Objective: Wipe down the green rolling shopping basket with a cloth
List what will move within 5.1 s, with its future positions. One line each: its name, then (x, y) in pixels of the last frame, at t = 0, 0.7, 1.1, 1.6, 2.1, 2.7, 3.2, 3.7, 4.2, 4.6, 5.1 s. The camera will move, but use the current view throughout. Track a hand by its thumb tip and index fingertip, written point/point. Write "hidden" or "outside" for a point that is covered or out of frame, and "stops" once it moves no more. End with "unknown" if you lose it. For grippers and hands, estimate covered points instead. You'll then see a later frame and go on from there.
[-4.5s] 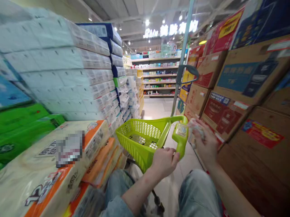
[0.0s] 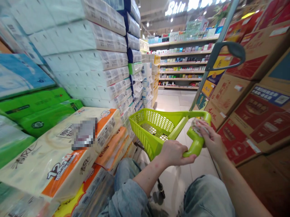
green rolling shopping basket: (162, 130) (161, 128) (160, 126) (162, 125) (164, 127) (166, 131) (166, 133) (168, 133) (169, 133) (171, 135) (166, 132)
pale patterned cloth: (200, 127) (196, 122) (194, 129) hidden hidden (208, 149) (191, 123) (185, 112) (187, 111) (190, 113) (195, 126)
left hand: (195, 157)/(183, 155) (199, 150)/(188, 149) (171, 132)/(170, 135) (169, 131)/(167, 135) (182, 136)/(178, 136) (188, 144)/(178, 146) (190, 146)/(180, 148) (190, 147)/(180, 149) (194, 150)/(184, 152) (197, 149)/(187, 151) (193, 141)/(184, 144)
right hand: (201, 129)/(196, 124) (198, 127)/(193, 123) (199, 132)/(192, 130) (188, 138)/(187, 135) (188, 134)/(189, 136) (201, 124)/(200, 127) (191, 130)/(189, 120) (185, 115)/(185, 110) (186, 110)/(186, 113) (190, 117)/(194, 114) (199, 128)/(198, 130)

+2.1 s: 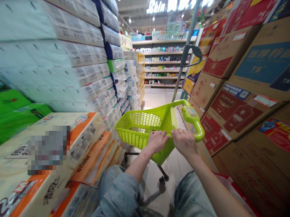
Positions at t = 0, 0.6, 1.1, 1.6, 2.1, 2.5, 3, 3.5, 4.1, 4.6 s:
green rolling shopping basket: (150, 128) (153, 132) (153, 134) (155, 133) (156, 134) (158, 135) (153, 133) (151, 128) (151, 128) (155, 128)
pale patterned cloth: hidden (192, 145) (177, 121) (170, 110) (172, 109) (175, 111) (180, 124) (183, 127) (170, 132) (197, 129)
left hand: (168, 136)/(165, 136) (174, 143)/(165, 145) (176, 145)/(167, 147) (176, 145)/(168, 149) (180, 149)/(171, 151) (183, 147)/(174, 150) (179, 139)/(171, 143) (161, 135)/(158, 140) (161, 136)/(159, 141) (164, 135)/(162, 140)
right hand: (173, 133)/(175, 134) (185, 121)/(184, 125) (177, 128)/(174, 118) (171, 114)/(171, 108) (171, 108)/(171, 111) (175, 115)/(178, 112) (184, 125)/(182, 127) (186, 129)/(183, 124) (178, 139)/(171, 131) (192, 136)/(196, 128)

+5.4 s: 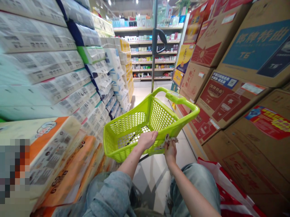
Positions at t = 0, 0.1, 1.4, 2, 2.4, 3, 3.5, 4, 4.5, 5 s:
pale patterned cloth: (168, 142) (166, 141) (184, 126) (190, 122) (173, 144) (171, 145) (167, 124) (153, 130) (160, 124) (151, 131)
left hand: (157, 132)/(155, 137) (157, 132)/(156, 136) (156, 132)/(155, 138) (156, 133)/(155, 139) (154, 132)/(153, 137) (155, 132)/(153, 138) (155, 132)/(156, 131) (141, 138)/(139, 143) (138, 132)/(141, 141) (138, 136)/(138, 142)
right hand: (167, 143)/(166, 140) (165, 143)/(163, 139) (190, 126)/(192, 125) (200, 117)/(201, 114) (181, 132)/(178, 130) (177, 141)/(175, 139) (169, 128)/(165, 123) (155, 132)/(152, 129) (163, 130)/(159, 123) (155, 137)/(150, 130)

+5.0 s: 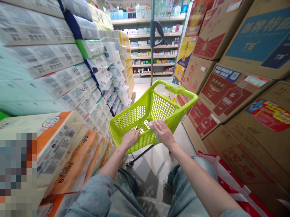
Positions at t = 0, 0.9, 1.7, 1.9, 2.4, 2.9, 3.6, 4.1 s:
green rolling shopping basket: (146, 118) (147, 118) (151, 120) (152, 121) (155, 117) (157, 117) (159, 118) (158, 116)
pale patterned cloth: (153, 125) (156, 133) (153, 159) (158, 155) (156, 154) (160, 150) (162, 153) (165, 143)
left hand: (140, 130)/(140, 136) (150, 131)/(151, 135) (151, 130)/(153, 140) (152, 131)/(152, 141) (159, 128)/(161, 139) (162, 129)/(164, 134) (164, 130)/(165, 135) (163, 128)/(167, 133)
right hand: (156, 130)/(151, 124) (157, 131)/(155, 129) (158, 153)/(156, 153) (163, 151)/(162, 148) (160, 148)/(157, 150) (163, 144)/(160, 142) (166, 146)/(163, 146) (166, 141)/(163, 141)

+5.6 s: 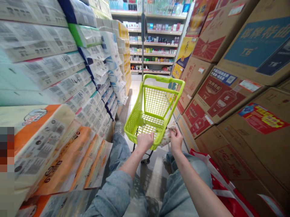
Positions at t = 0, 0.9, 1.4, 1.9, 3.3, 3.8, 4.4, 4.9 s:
pale patterned cloth: (167, 137) (165, 144) (160, 149) (158, 151) (156, 143) (141, 141) (155, 146) (135, 141)
left hand: (153, 133)/(149, 139) (154, 132)/(151, 138) (150, 131)/(146, 137) (153, 133)/(149, 138) (156, 145)/(158, 140) (138, 139)/(140, 138) (154, 144)/(154, 144) (132, 140)/(135, 135)
right hand: (171, 129)/(170, 126) (167, 146)/(165, 140) (157, 151)/(155, 151) (158, 151)/(157, 149) (162, 125)/(159, 124) (163, 129)/(160, 120) (167, 130)/(163, 122) (167, 130)/(162, 123)

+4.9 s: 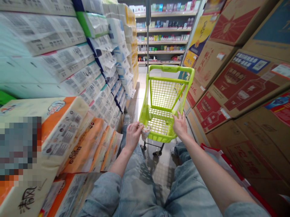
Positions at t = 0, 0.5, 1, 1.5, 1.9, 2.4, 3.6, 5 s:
pale patterned cloth: (145, 132) (140, 139) (139, 135) (139, 134) (142, 136) (140, 135) (150, 144) (154, 146)
left hand: (141, 131)/(144, 126) (142, 140)/(143, 138) (143, 133)/(143, 133) (141, 133)/(143, 135) (144, 133)/(145, 135) (142, 129)/(143, 131) (155, 141)/(155, 141) (157, 139)/(156, 141)
right hand: (177, 123)/(172, 116) (176, 122)/(171, 117) (175, 122)/(170, 119) (174, 123)/(170, 119) (173, 123)/(169, 120) (172, 123)/(168, 120) stops

